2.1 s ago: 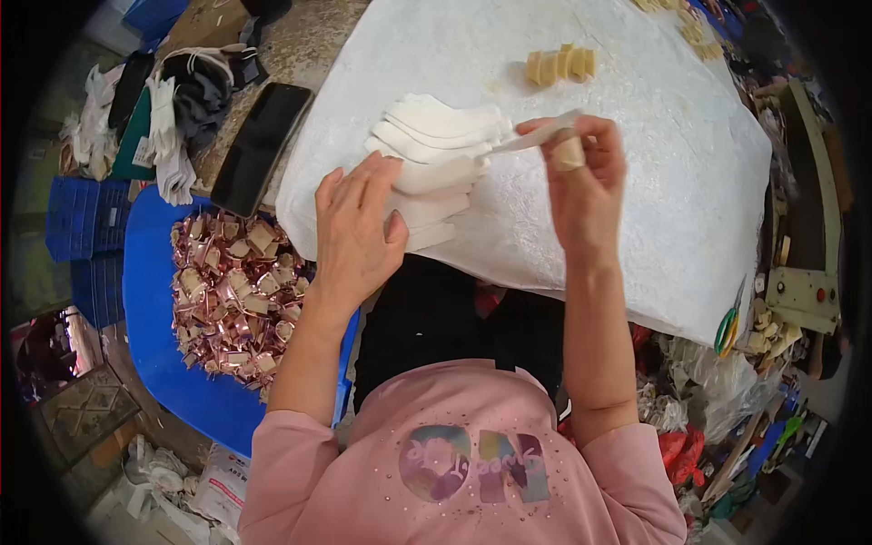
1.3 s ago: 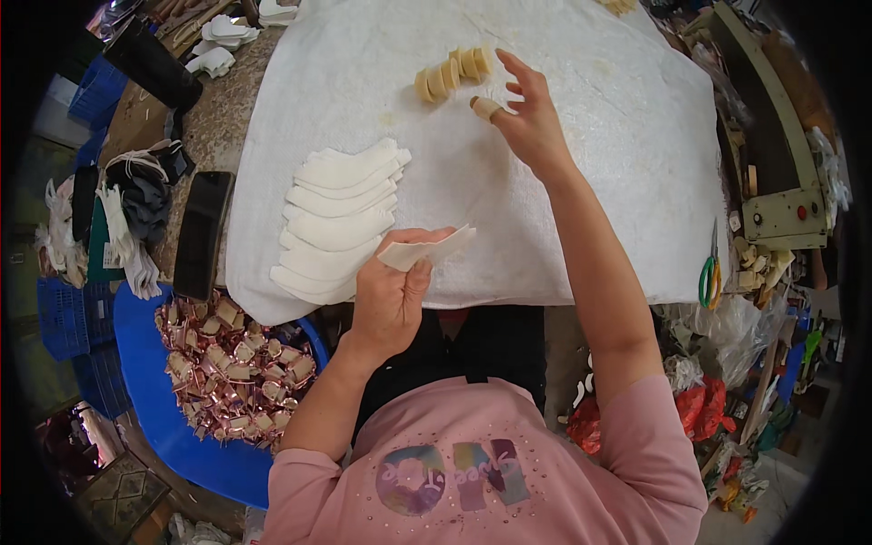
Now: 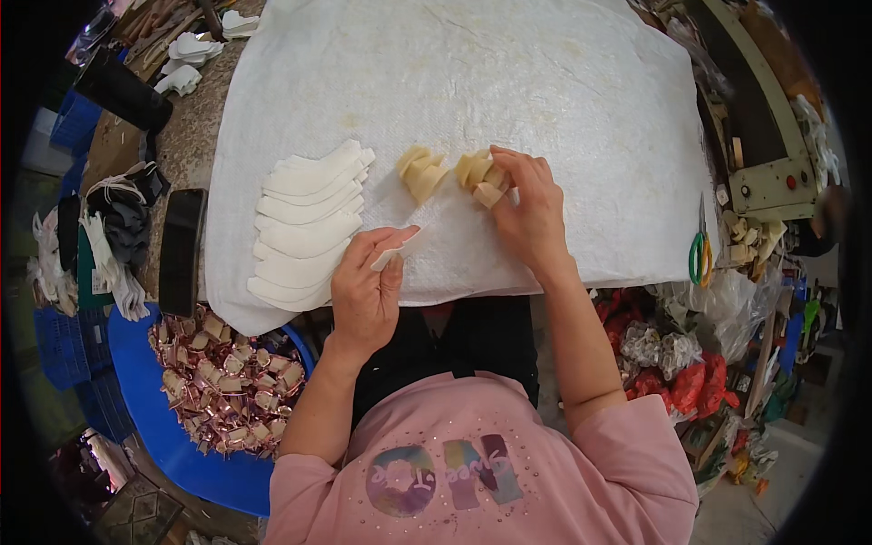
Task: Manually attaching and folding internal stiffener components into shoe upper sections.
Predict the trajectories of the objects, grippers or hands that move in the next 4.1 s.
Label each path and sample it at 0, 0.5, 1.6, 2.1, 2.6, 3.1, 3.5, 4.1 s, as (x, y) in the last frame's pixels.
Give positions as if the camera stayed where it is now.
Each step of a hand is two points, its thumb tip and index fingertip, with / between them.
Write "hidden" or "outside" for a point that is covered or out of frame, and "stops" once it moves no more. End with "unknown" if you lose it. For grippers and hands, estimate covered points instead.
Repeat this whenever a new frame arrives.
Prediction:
curved white strip with pink foil face: (392, 251) (407, 256) (239, 205) (215, 206) (385, 272) (402, 284) (406, 294) (423, 284)
beige plastic heel block: (492, 176) (516, 207) (486, 243) (343, 330) (436, 298) (451, 309) (453, 301) (440, 282)
left hand: (403, 254)/(413, 231) (409, 264)/(421, 240) (237, 224)/(237, 185) (212, 224)/(231, 181) (384, 281)/(406, 250) (408, 302)/(440, 262) (408, 313)/(421, 266) (413, 291)/(418, 272)
right hand: (503, 191)/(497, 157) (501, 221)/(509, 181) (494, 262)/(486, 229) (360, 329)/(346, 319) (452, 298)/(452, 273) (456, 302)/(467, 295) (462, 290)/(472, 283) (462, 303)/(454, 297)

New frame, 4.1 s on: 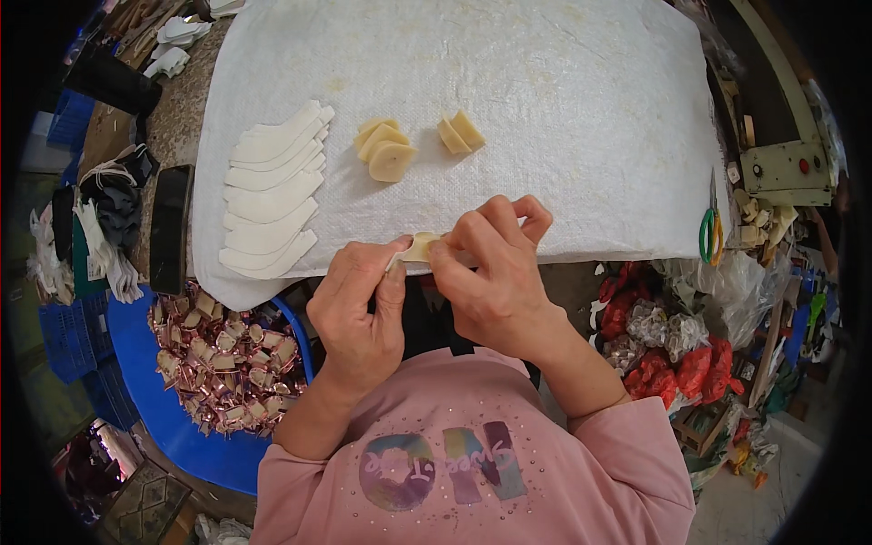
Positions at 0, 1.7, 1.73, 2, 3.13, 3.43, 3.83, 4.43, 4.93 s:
curved white strip with pink foil face: (406, 251) (449, 259) (448, 258) (450, 257) (432, 262) (430, 259) (445, 265) (424, 272) (445, 298)
beige plastic heel block: (424, 248) (433, 288) (433, 285) (441, 267) (429, 257) (426, 248) (436, 260) (428, 275) (449, 294)
left hand: (394, 258)/(400, 237) (418, 297)/(416, 293) (417, 297)/(417, 293) (426, 284)/(428, 280) (420, 258)/(413, 245) (425, 256)/(420, 246) (430, 264)/(423, 255) (416, 261)/(446, 221) (412, 283)/(422, 210)
right hand: (451, 271)/(440, 264) (478, 260)/(456, 242) (483, 260)/(459, 243) (477, 267)/(450, 250) (450, 259)/(433, 232) (444, 259)/(443, 238) (453, 279)/(449, 252) (431, 290)/(431, 240) (430, 264)/(421, 266)

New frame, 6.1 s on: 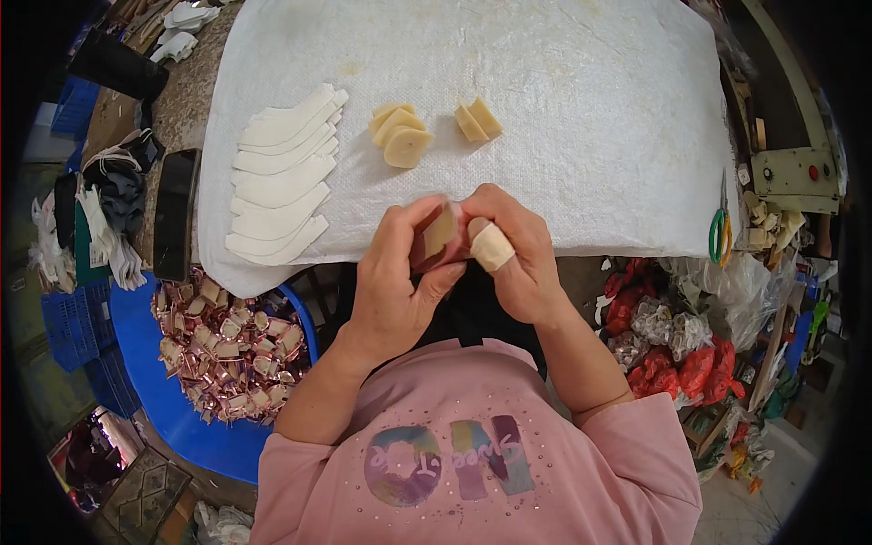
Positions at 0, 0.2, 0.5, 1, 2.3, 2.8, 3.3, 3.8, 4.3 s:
curved white strip with pink foil face: (444, 236) (443, 234) (441, 265) (452, 254) hidden hidden hidden hidden hidden
curved white strip with pink foil face: (282, 187) (282, 187) (282, 187) (282, 187) (282, 187) (282, 187) (338, 150) (316, 142) (358, 226)
beige plastic heel block: (437, 233) (446, 248) (441, 250) (452, 248) hidden hidden hidden hidden hidden
left hand: (466, 268)/(430, 199) (454, 267)/(434, 211) (461, 263)/(448, 218) (475, 249)/(441, 225) (195, 296)/(161, 288) (277, 224)/(240, 205) (281, 221)/(243, 206) (276, 230)/(261, 203) (373, 253)/(381, 206)
right hand: (465, 236)/(453, 218) (471, 201)/(454, 219) (453, 226)/(452, 224) (469, 211)/(440, 212) (317, 186)/(288, 171) (271, 178)/(259, 172) (277, 176)/(257, 172) (330, 113)/(321, 106) (382, 211)/(362, 183)

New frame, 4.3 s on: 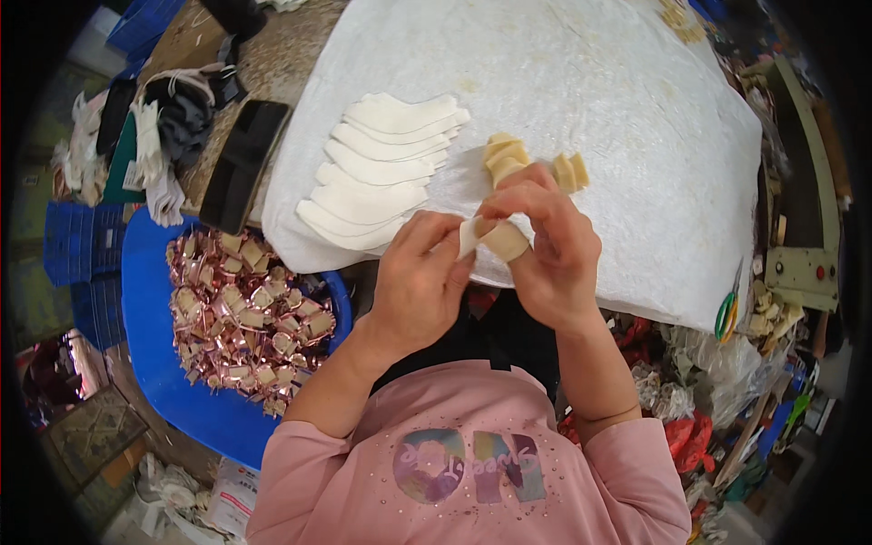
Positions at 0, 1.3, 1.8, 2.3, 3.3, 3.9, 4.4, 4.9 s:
curved white strip with pink foil face: (469, 236) (484, 201) (482, 234) (495, 256) (500, 256) (514, 276) (517, 292) (526, 254)
beige plastic heel block: (511, 172) (569, 238) (599, 273) (550, 292) (530, 259) (535, 276) (525, 276) (515, 276)
beige plastic heel block: (507, 157) (571, 204) (586, 209) stops
left hand: (472, 264)/(488, 224) (476, 208)/(495, 201) (469, 233)/(491, 216) (488, 262)/(522, 245) (491, 259)/(498, 243) (509, 277)/(518, 256) (537, 294)/(527, 288) (504, 281)/(513, 281)
right hand: (496, 229)/(501, 201) (586, 249)/(582, 205) (610, 286)/(609, 256) (537, 291)/(572, 278) (538, 281)/(544, 265) (534, 289)/(535, 275) (527, 308)/(522, 294) (541, 296)/(543, 276)

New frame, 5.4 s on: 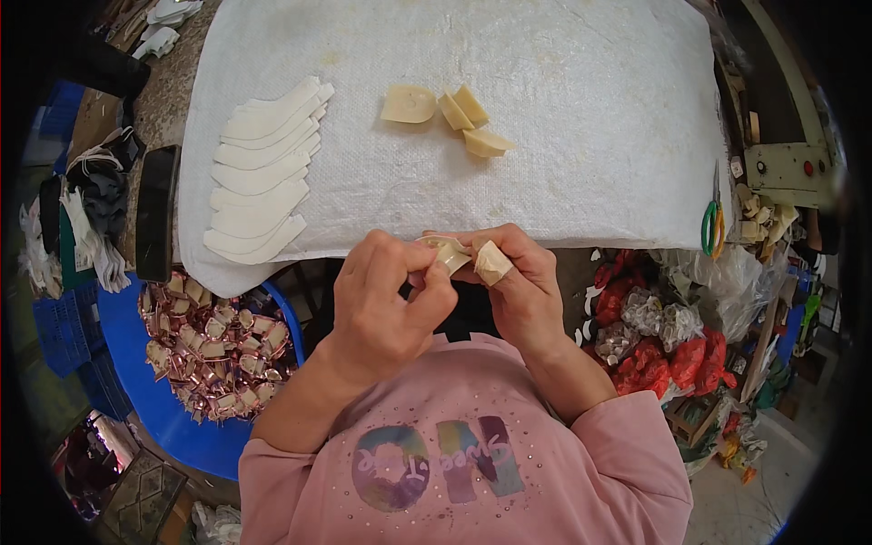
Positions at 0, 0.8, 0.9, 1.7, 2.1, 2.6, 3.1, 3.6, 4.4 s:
curved white strip with pink foil face: (451, 247) (442, 273) (442, 273) (444, 267) (407, 260) (416, 284) (431, 298) (428, 262) (409, 298)
beige plastic heel block: (447, 256) hidden hidden (448, 255) (434, 259) (435, 281) (445, 303) (437, 273) (423, 302)
left hand: (434, 279)/(440, 279) (432, 266)/(421, 274) (433, 265)/(423, 270) (445, 263)/(433, 252) (432, 277)/(427, 274) (414, 276)/(435, 221) (408, 308)/(425, 211) (412, 259)/(408, 196) (431, 310)/(419, 232)
right hand: (487, 244)/(459, 240) (439, 261)/(428, 213) (438, 255)/(427, 209) (451, 253)/(454, 240) (449, 267)/(434, 212) (442, 300)/(440, 249) (429, 257)/(411, 254) (449, 280)/(417, 248) (418, 269)/(405, 267)

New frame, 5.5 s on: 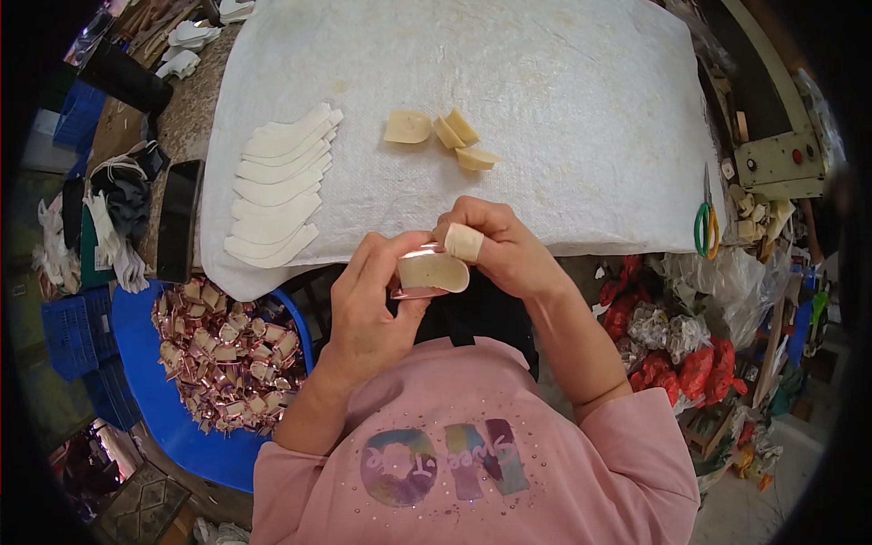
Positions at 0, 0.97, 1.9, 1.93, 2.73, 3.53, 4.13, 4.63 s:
curved white strip with pink foil face: (425, 259) (424, 261) (164, 368) (166, 369) hidden hidden hidden hidden
curved white strip with pink foil face: (289, 136) (289, 136) (289, 136) (289, 136) (304, 141) (302, 141) (301, 142) (288, 42)
beige plastic heel block: (433, 272) (423, 256) (162, 368) (163, 369) hidden hidden hidden hidden
left hand: (428, 285)/(419, 236) (446, 263)/(405, 238) (172, 358)/(149, 365) (170, 360)/(149, 368) (352, 192)/(345, 154) (353, 199)/(349, 163) (354, 198)/(350, 162) (352, 190)/(345, 153)
right hand: (447, 228)/(442, 247) (446, 232)/(418, 225) (328, 217)/(308, 200) (327, 210)/(307, 194) (360, 121)/(336, 118) (364, 111)/(351, 115) (358, 136)/(364, 132) (397, 35)/(378, 23)

